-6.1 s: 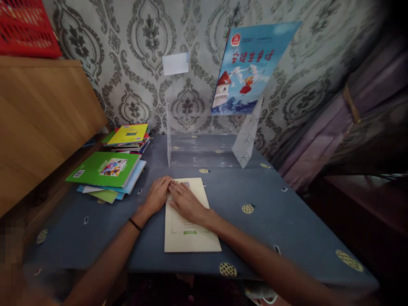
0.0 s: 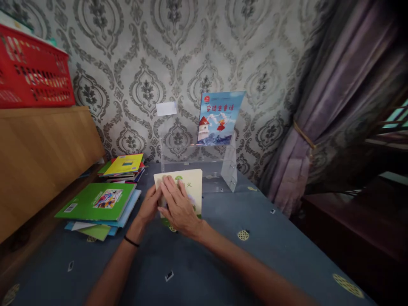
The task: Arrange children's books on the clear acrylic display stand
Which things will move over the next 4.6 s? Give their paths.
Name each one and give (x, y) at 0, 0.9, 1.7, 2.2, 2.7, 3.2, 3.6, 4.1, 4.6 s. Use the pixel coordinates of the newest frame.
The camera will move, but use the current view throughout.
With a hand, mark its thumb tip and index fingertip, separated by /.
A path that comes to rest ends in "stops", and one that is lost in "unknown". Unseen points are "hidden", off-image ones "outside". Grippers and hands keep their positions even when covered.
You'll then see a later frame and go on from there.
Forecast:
cream and green paperback book: (180, 197) (181, 199) (179, 205) (173, 235) (174, 236) (174, 236) (174, 235) (179, 230) (179, 231)
left hand: (164, 185)/(170, 181) (154, 175)/(172, 177) (165, 189)/(172, 191) (167, 212)/(166, 203) (180, 213)/(180, 204) (201, 229)/(206, 216) (170, 224)/(174, 215) (170, 209)/(173, 206) (169, 209)/(174, 202)
right hand: (159, 206)/(162, 182) (164, 211)/(153, 197) (192, 206)/(187, 202) (196, 207)/(194, 210) (203, 201)/(202, 204) (204, 200)/(202, 202) (197, 211)/(194, 201) (174, 214)/(174, 204) (180, 231)/(183, 212)

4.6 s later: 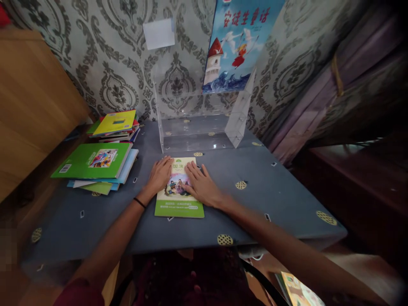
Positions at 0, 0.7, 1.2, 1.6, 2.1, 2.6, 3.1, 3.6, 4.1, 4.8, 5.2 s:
left hand: (170, 166)/(175, 160) (170, 166)/(175, 160) (170, 166)/(175, 160) (169, 166)/(174, 160) (162, 161)/(161, 153) (165, 159)/(165, 158) (164, 157)/(164, 157) (168, 163)/(173, 158) (187, 161)/(199, 154) (200, 213)/(215, 211) (190, 212)/(200, 200)
right hand: (181, 184)/(184, 168) (158, 238)/(155, 210) (192, 221)/(187, 196) (186, 174)/(186, 162) (189, 172)/(185, 160) (188, 167)/(187, 155) (191, 163)/(187, 158) (198, 156)/(190, 157) (206, 152)/(192, 156) (202, 153)/(191, 158) (195, 165)/(193, 163)

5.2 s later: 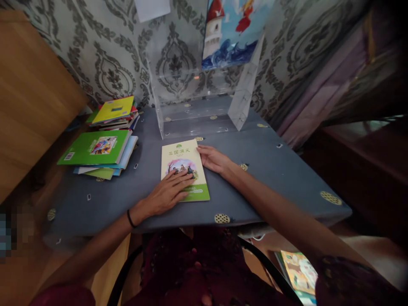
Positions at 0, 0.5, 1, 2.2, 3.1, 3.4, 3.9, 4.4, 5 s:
cream and green paperback book: (183, 169) (183, 169) (183, 169) (180, 168) (178, 141) (180, 140) (185, 139) (186, 142) (181, 140)
left hand: (187, 193)/(198, 183) (169, 163)/(171, 154) (165, 160)/(170, 153) (165, 158)/(163, 149) (156, 134)/(154, 129) (159, 133)/(163, 126) unknown
right hand: (193, 149)/(192, 147) (189, 150)/(187, 144) (162, 206)/(151, 197) (194, 187)/(188, 167) (198, 146)/(193, 137) (201, 140)/(195, 138) (203, 102)/(198, 94) (203, 123)/(192, 121) (191, 144)/(188, 139)

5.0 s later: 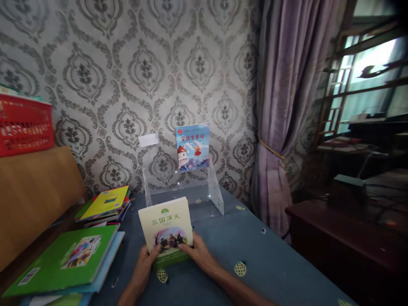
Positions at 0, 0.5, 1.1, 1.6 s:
cream and green paperback book: (168, 235) (169, 240) (171, 232) (154, 142)
left hand: (162, 242)/(166, 241) (161, 241)/(163, 243) (156, 229)/(159, 225) (142, 148)/(143, 147)
right hand: (178, 243)/(175, 235) (179, 239)/(175, 236) (183, 222)/(180, 226) (170, 141)/(172, 142)

